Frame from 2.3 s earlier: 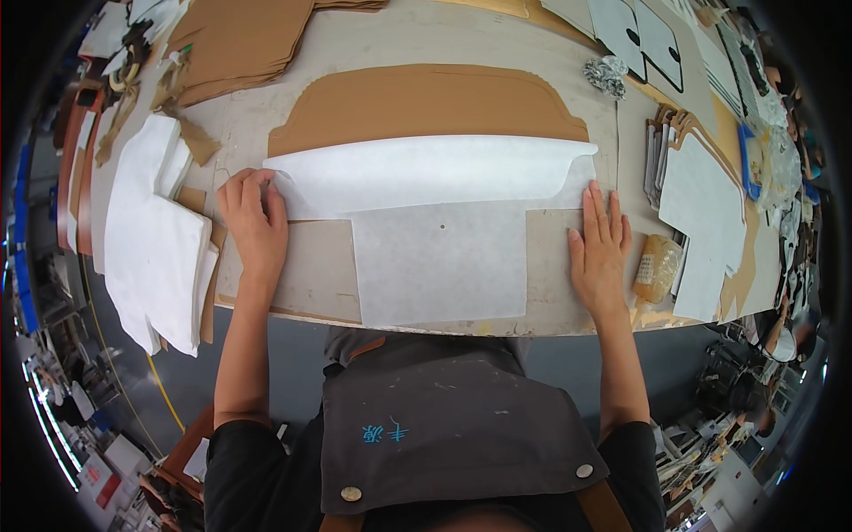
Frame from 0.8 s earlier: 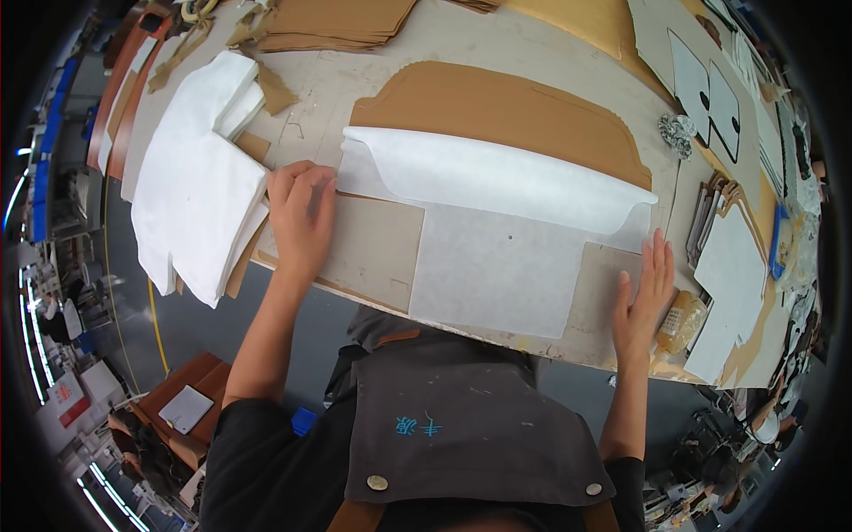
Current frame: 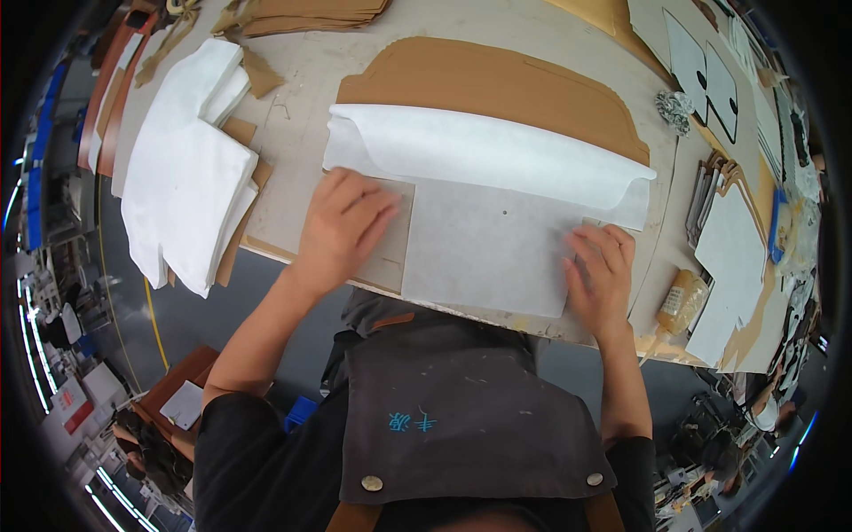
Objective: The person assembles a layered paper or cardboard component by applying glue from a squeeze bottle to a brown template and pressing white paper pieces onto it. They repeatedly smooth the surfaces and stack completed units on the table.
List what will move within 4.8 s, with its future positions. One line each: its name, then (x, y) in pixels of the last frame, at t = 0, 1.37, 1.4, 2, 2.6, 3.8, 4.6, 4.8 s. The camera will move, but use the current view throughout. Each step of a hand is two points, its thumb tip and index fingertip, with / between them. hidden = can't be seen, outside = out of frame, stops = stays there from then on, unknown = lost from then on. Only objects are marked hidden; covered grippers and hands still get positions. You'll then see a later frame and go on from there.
left hand: (385, 210)/(392, 198) (314, 201)/(333, 173) (314, 201)/(333, 173) (319, 136)/(327, 113) (308, 125)/(335, 99) (326, 104)/(342, 89) (322, 106)/(331, 92) (327, 125)/(338, 108)
right hand: (573, 262)/(572, 239) (608, 164)/(607, 143) (608, 164)/(607, 143) (621, 168)/(621, 145) (657, 184)/(650, 163) (654, 181)/(655, 174) (655, 187)/(656, 165) (661, 196)/(661, 171)

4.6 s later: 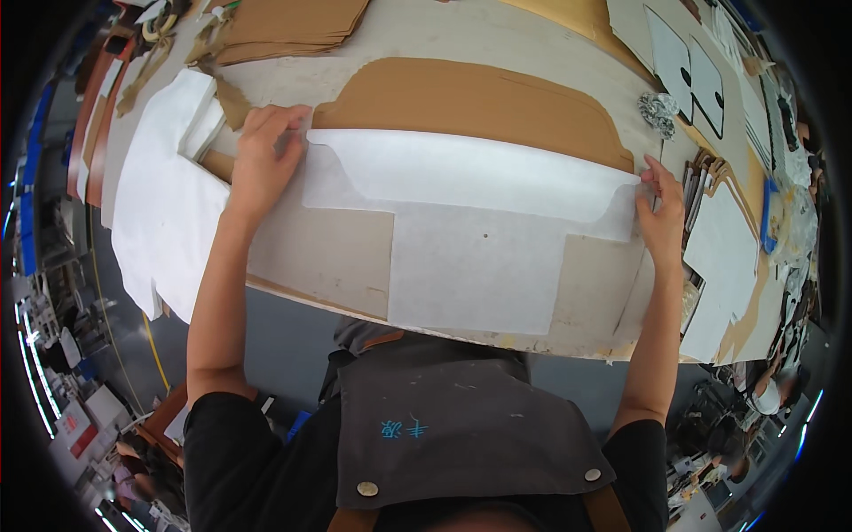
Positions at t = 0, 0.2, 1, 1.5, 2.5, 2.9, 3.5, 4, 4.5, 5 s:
white T-shaped paper sheet: (479, 218) (479, 219) (479, 218) (480, 219) (480, 219) (480, 214) (478, 183) stops
left hand: (298, 135)/(306, 121) (304, 156)/(313, 138) (365, 208)/(376, 193) (365, 203)/(375, 188) (375, 195)/(384, 188) (371, 133)/(379, 126) (363, 67)/(369, 39) (392, 167)/(400, 108) (421, 155)/(423, 97) (419, 151)/(413, 91)
right hand: (640, 191)/(641, 169) (646, 202)/(645, 177) (574, 245)/(570, 227) (607, 228)/(603, 210) (586, 232)/(583, 213) (561, 207)/(562, 167) (592, 142)/(589, 110) (570, 170)/(580, 130) (561, 154)/(572, 115) (567, 155)/(582, 114)

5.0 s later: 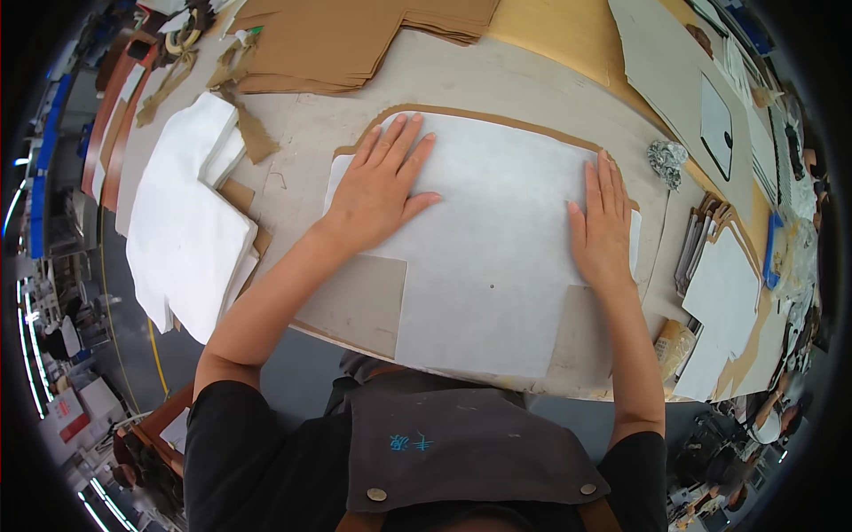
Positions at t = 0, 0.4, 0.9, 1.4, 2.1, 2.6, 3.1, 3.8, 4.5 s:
left hand: (433, 196)/(430, 136) (411, 215)/(403, 151) (369, 214)/(359, 150) (471, 212)/(489, 157) (543, 172)/(555, 139) (544, 172)/(555, 140) (528, 168)/(536, 130) (413, 356)/(430, 336) (427, 294)/(427, 287)
right hand: (575, 204)/(592, 163) (595, 215)/(613, 173) (640, 239)/(656, 204) (615, 245)/(628, 214) (583, 190)/(589, 157) (573, 182)/(577, 153) (604, 189)/(614, 161) (605, 295)/(613, 269) (548, 334)/(545, 312)

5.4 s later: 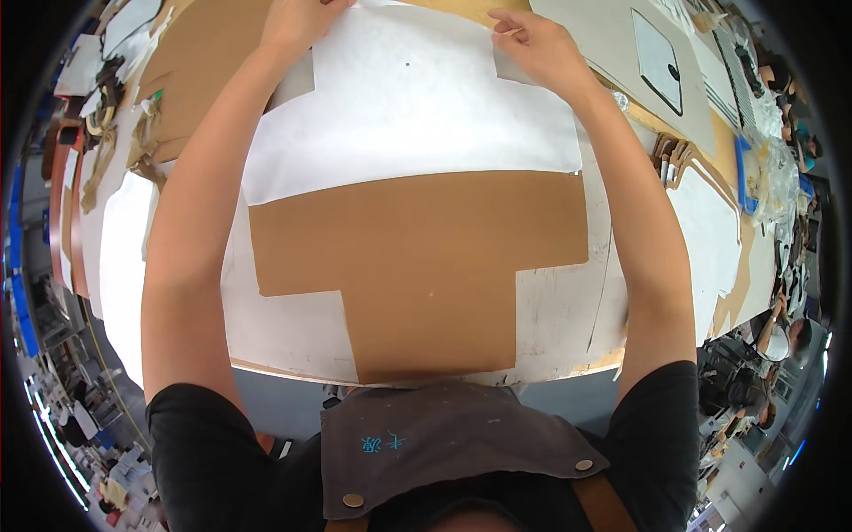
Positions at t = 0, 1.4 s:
left hand: (345, 0)/(337, 0) (304, 259)/(312, 244)
right hand: (496, 37)/(494, 18) (688, 180)/(688, 151)

